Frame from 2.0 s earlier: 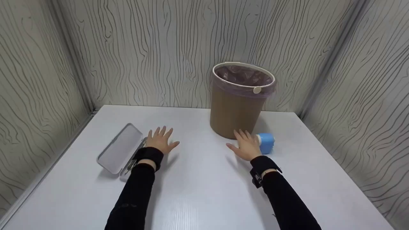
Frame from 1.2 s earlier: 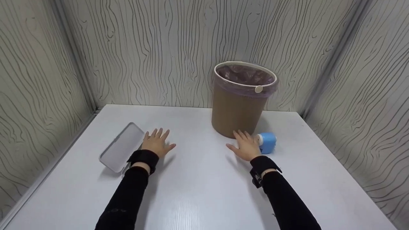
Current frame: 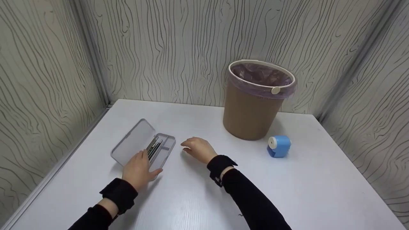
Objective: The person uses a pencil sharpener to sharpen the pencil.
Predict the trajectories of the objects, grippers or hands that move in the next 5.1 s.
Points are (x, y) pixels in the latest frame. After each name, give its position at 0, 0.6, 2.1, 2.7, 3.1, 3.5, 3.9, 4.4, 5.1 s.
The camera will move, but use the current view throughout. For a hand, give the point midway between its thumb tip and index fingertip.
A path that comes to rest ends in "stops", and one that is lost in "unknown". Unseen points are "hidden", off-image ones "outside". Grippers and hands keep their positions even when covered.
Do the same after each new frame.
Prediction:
dark pencil: hidden hidden hidden hidden hidden hidden hidden (176, 132) (199, 134)
left hand: (158, 166) (156, 171) (157, 176) (157, 175) (157, 174) (157, 174) (157, 172) (169, 155) (199, 147)
right hand: (188, 153) (165, 160) (157, 160) (156, 161) (158, 160) (161, 155) (166, 146) (180, 137) (203, 138)

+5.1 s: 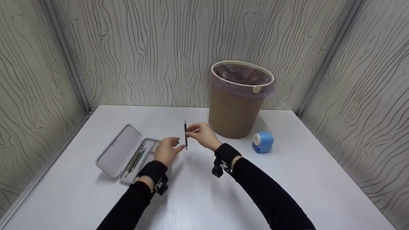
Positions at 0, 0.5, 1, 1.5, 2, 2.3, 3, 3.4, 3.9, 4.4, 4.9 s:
dark pencil: (186, 135) (194, 137) (195, 138) (194, 139) (196, 144) (197, 146) (201, 144) (201, 146) (200, 147) (197, 147) (196, 148)
left hand: (187, 148) (197, 152) (200, 153) (194, 153) (190, 153) (191, 153) (196, 151) (196, 152) (195, 153) (193, 154) (192, 154)
right hand: (191, 139) (199, 141) (200, 142) (206, 142) (211, 144) (213, 147) (213, 150) (214, 153) (221, 152) (252, 145) (269, 145)

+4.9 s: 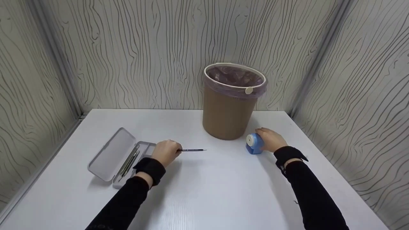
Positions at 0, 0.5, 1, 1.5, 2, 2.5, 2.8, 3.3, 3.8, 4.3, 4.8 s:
dark pencil: (190, 150) (190, 150) (190, 150) (191, 151) (194, 155) (195, 156) stops
blue hand-crank pencil sharpener: (255, 144) (255, 144) (255, 145) (233, 153) (219, 158) stops
left hand: (186, 157) (185, 157) (185, 157) (186, 158) (189, 161) (191, 162) (191, 162) (192, 163) (193, 163) stops
right hand: (263, 145) (262, 145) (261, 147) (240, 155) (225, 162) stops

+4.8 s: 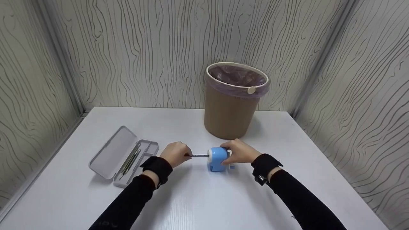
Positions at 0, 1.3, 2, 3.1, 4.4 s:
blue hand-crank pencil sharpener: (218, 159) (217, 159) (217, 159) (207, 160) (205, 160)
left hand: (196, 163) (202, 162) (201, 162) (211, 165) (209, 169)
right hand: (224, 163) (225, 164) (225, 164) (214, 165) (212, 165)

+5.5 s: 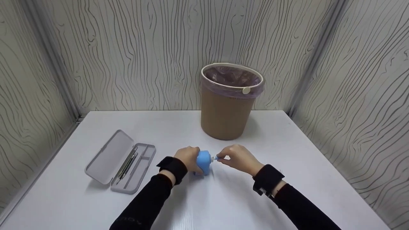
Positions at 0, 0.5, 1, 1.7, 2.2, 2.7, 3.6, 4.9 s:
right hand: (223, 166) (222, 162) (220, 155) (217, 154) (217, 159) (220, 169) (220, 179) (224, 173)

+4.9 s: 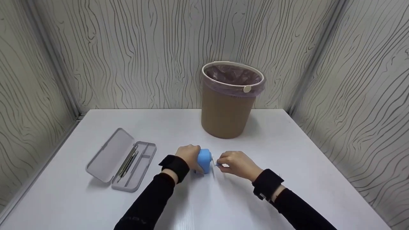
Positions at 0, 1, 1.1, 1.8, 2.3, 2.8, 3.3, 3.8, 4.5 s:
right hand: (224, 172) (222, 157) (222, 155) (219, 152) (218, 154) (221, 167) (220, 173) (221, 177) (224, 176)

